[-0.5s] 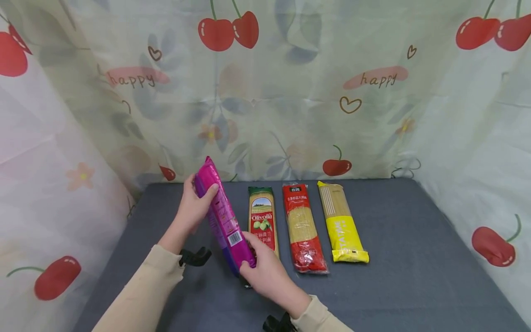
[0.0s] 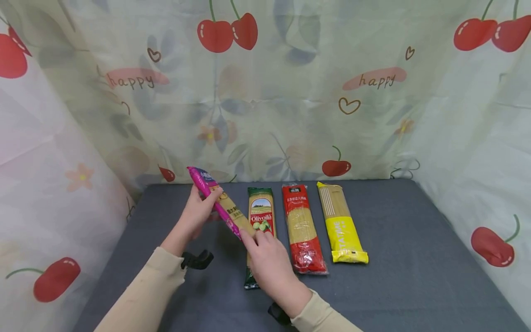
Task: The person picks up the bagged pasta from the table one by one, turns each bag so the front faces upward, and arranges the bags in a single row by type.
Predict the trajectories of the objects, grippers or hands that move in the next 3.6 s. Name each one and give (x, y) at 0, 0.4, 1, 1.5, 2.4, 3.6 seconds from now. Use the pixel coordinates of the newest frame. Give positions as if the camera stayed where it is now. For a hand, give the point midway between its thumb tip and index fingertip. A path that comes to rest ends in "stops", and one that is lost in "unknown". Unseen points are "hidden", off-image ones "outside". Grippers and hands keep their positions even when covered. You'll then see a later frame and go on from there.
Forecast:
purple bag of spaghetti: (226, 208) (225, 211) (224, 220) (227, 227) (221, 246) (219, 238)
left hand: (215, 182) (213, 187) (210, 190) (215, 189) (220, 213) (209, 224)
right hand: (243, 241) (241, 244) (240, 249) (249, 240) (235, 254) (224, 259)

